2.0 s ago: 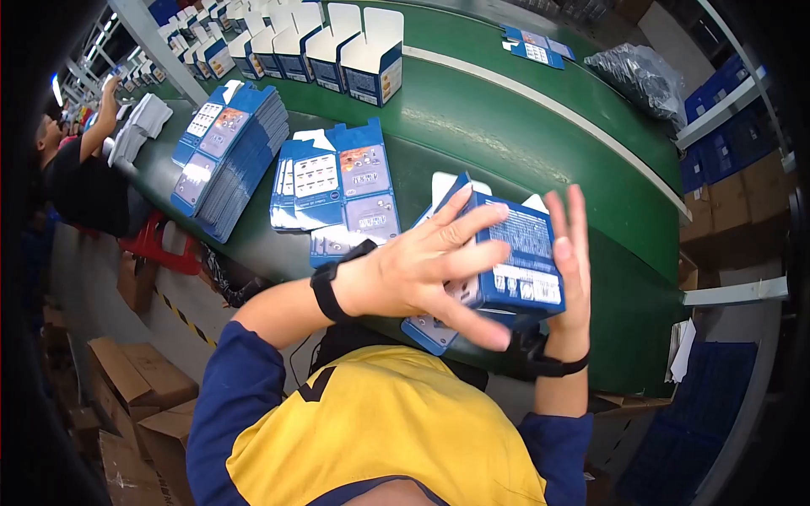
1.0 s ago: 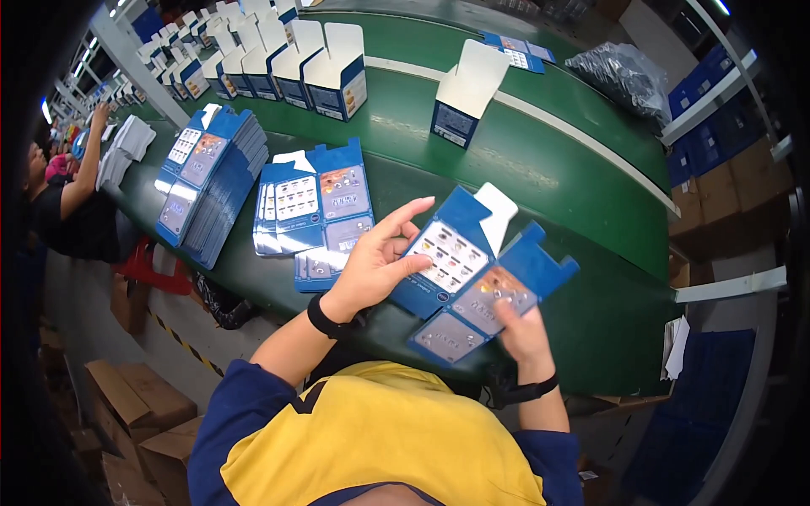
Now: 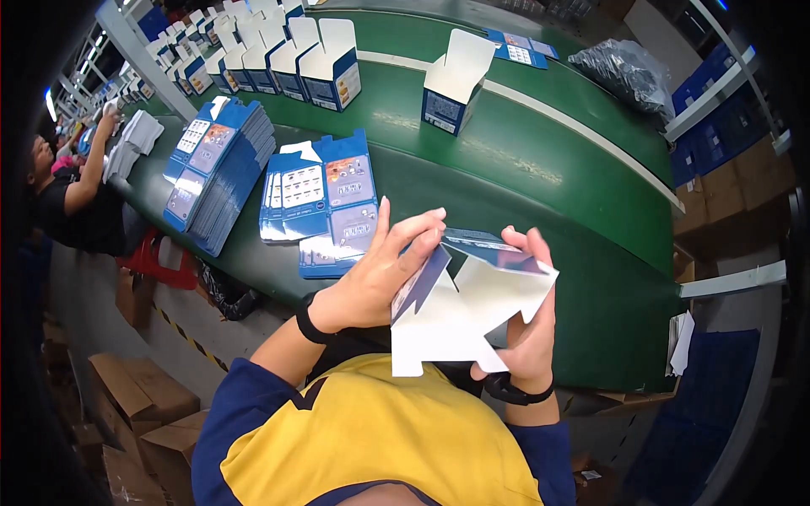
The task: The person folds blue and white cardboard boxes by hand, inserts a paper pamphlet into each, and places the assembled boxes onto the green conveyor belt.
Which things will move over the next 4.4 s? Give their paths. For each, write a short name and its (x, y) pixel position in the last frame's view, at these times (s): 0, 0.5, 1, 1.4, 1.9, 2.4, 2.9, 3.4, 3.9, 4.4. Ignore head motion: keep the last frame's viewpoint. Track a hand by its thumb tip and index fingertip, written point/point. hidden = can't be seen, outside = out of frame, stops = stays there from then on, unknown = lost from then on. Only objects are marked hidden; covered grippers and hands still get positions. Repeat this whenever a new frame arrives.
blue and white cardboard box: (468, 297) (486, 289) (473, 293) (455, 301) (482, 308) (489, 94) (425, 77) stops
blue and white cardboard box: (329, 192) (329, 192) (329, 192) (329, 192) (329, 192) (329, 197) (364, 202) (414, 243) (493, 274) (477, 301)
left hand: (428, 282)/(449, 222) (450, 314)/(472, 292) (453, 329)/(467, 252) (446, 333)/(479, 248) (469, 348)/(507, 262) (316, 208)/(303, 152) (352, 214)/(326, 158) (397, 209)/(387, 163) (447, 346)/(479, 259) (440, 295)/(446, 231)
right hand: (467, 355)/(541, 229) (504, 294)/(547, 229) (470, 313)/(487, 265) (456, 293)/(473, 240) (584, 294)/(562, 212) (473, 132)/(505, 97) (388, 219)/(392, 193) (449, 293)/(454, 271) (460, 310)/(566, 222) (470, 384)/(519, 237)

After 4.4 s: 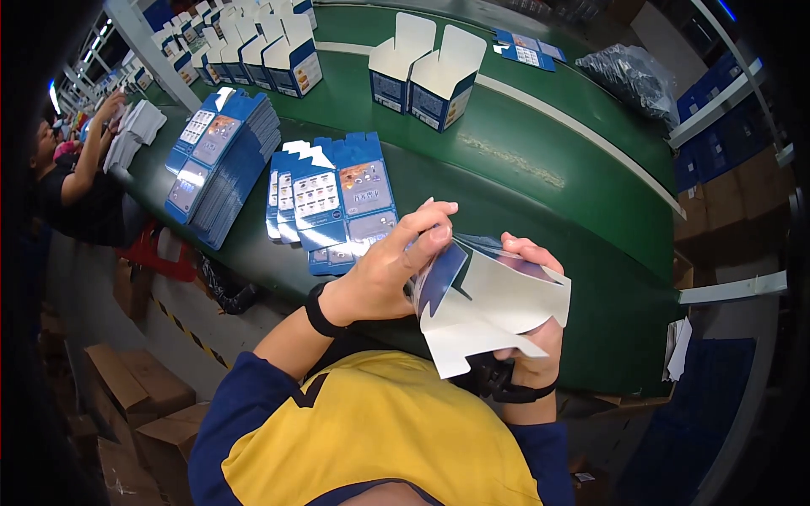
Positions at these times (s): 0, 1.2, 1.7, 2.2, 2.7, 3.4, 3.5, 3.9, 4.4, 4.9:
blue and white cardboard box: (487, 301) (477, 295) (467, 312) (493, 275) (470, 90) (441, 81) stops
blue and white cardboard box: (342, 202) (342, 202) (342, 202) (342, 202) (345, 203) (393, 223) (405, 238) (506, 281) (493, 301) (486, 301)
left hand: (445, 293)/(457, 231) (456, 347)/(476, 268) (455, 348)/(496, 266) (455, 352)/(500, 356) (322, 218)/(306, 168) (379, 194)/(361, 152) (389, 202)/(370, 153) (463, 371)/(489, 283) (448, 303)/(473, 263) (460, 325)/(482, 294)
right hand: (474, 382)/(526, 239) (470, 315)/(494, 260) (469, 302)/(490, 234) (572, 252)/(558, 199) (461, 125)/(511, 91) (435, 297)/(449, 253) (435, 302)/(452, 255) (473, 324)/(556, 228) (484, 352)/(540, 253) (513, 319)/(532, 244)

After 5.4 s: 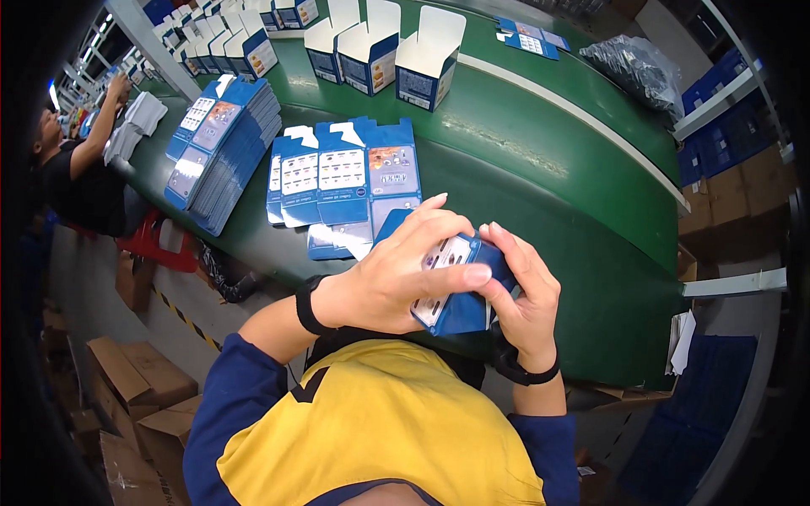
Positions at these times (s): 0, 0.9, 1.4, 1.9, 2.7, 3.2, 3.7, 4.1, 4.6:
blue and white cardboard box: (456, 278) (483, 280) (508, 72) (439, 63) stops
blue and white cardboard box: (368, 181) (368, 181) (364, 182) (394, 199) (508, 261) (478, 288) (497, 282) (482, 281) (468, 281)
left hand: (454, 313)/(489, 265) (449, 340)/(500, 283) (346, 203)/(333, 136) (384, 212)/(356, 144) (469, 363)/(503, 250) (447, 284)/(444, 222) (456, 303)/(490, 276) (469, 337)/(489, 284) (468, 338)/(504, 276)
right hand: (466, 285)/(486, 232) (546, 268)/(544, 204) (490, 116)/(561, 98) (429, 193)/(464, 166) (474, 290)/(568, 194) (474, 371)/(519, 233) (496, 295)/(551, 221) (503, 295)/(540, 226) (467, 293)/(490, 231)

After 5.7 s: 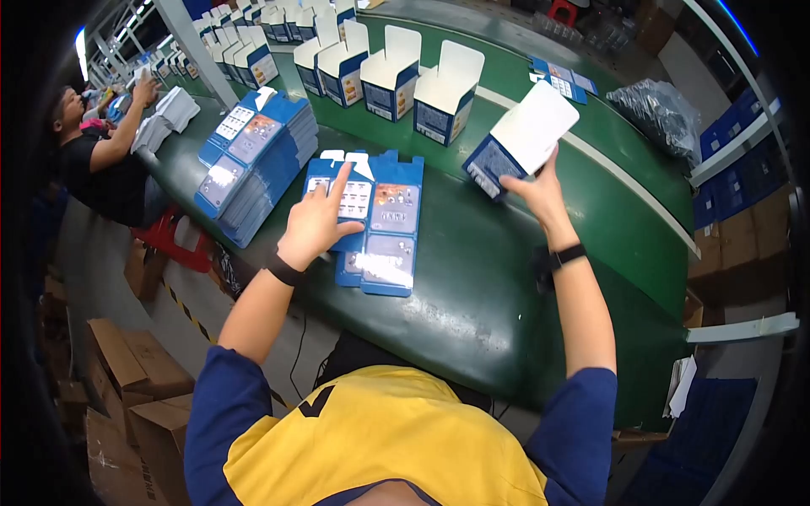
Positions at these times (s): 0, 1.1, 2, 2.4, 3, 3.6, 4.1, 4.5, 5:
blue and white cardboard box: (521, 142) (493, 134) stops
blue and white cardboard box: (375, 218) (500, 296) (520, 325) (572, 337) (544, 354) (547, 347) (534, 339) (530, 343) (565, 340)
blue and white cardboard box: (323, 190) (407, 228) (507, 256) stops
left hand: (356, 234)/(355, 168) (404, 266)/(395, 205) (508, 301)/(492, 204) (523, 405)/(558, 310) (502, 327)/(527, 286) (502, 348)/(534, 339) (503, 348)/(556, 332) (499, 372)/(554, 290) (515, 367)/(563, 311)
right hand: (500, 176)/(536, 141) (521, 298)/(533, 276) (506, 376)/(533, 364) (536, 367)/(617, 278) (521, 405)/(573, 297) (568, 365)/(584, 291) (525, 330)/(548, 287) (526, 330)/(540, 283) (570, 325)/(576, 261)

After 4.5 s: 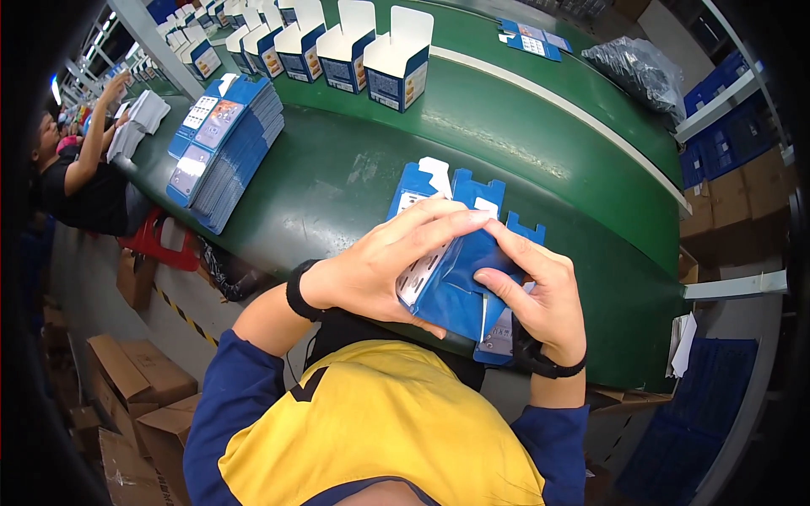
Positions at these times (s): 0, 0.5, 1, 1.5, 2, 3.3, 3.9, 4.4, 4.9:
blue and white cardboard box: (456, 281) (485, 268) (496, 221) (498, 77) (360, 39) stops
blue and white cardboard box: (485, 262) (485, 262) (485, 262) (485, 262) (485, 262) (494, 222) (426, 246) (483, 266) (433, 304)
left hand: (448, 329)/(491, 221) (467, 324)/(505, 246) (466, 291)/(497, 298) (319, 262)/(485, 341) (197, 270)/(390, 474) (336, 165)/(346, 133) (392, 181)/(394, 133) (451, 363)/(485, 280) (418, 278)/(410, 198)
right hand: (476, 280)/(485, 222) (520, 266)/(524, 191) (569, 205)/(517, 172) (506, 116)/(549, 78) (531, 305)/(549, 283) (516, 281)/(531, 267) (452, 329)/(476, 294) (454, 314)/(531, 206) (446, 400)/(510, 233)

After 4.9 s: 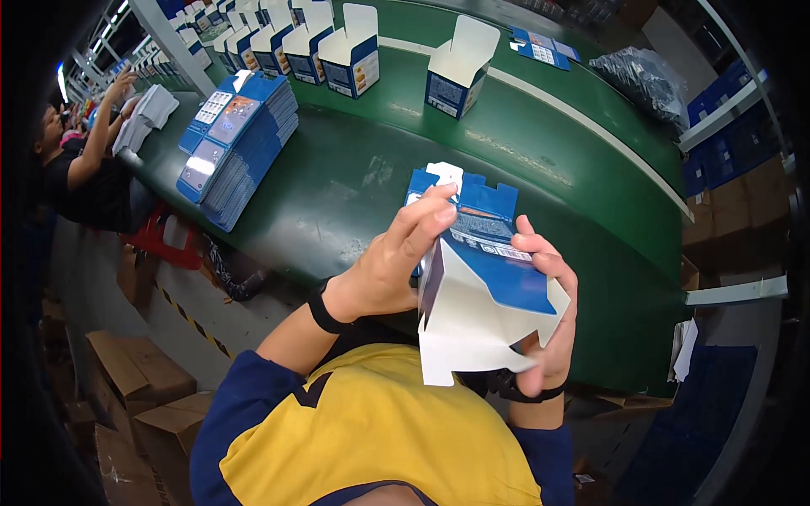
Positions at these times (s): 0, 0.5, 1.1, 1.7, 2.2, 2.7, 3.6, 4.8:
blue and white cardboard box: (487, 304) (494, 283) (462, 269) (490, 276) (476, 149) (470, 66) stops
blue and white cardboard box: (463, 202) (463, 202) (463, 202) (463, 202) (463, 202) (448, 224) (463, 238) (509, 273)
left hand: (454, 280)/(459, 205) (468, 306)/(487, 280) (461, 301)/(494, 263) (472, 317)/(500, 224) (428, 186)/(458, 153) (420, 244)/(417, 175) (430, 207)/(409, 152) (468, 304)/(497, 257)
right hand: (489, 392)/(547, 240) (550, 303)/(565, 214) (474, 282)/(498, 225) (582, 284)/(557, 184) (504, 160)/(506, 129) (503, 176)/(536, 145) (452, 325)/(497, 254) (503, 308)/(563, 229)

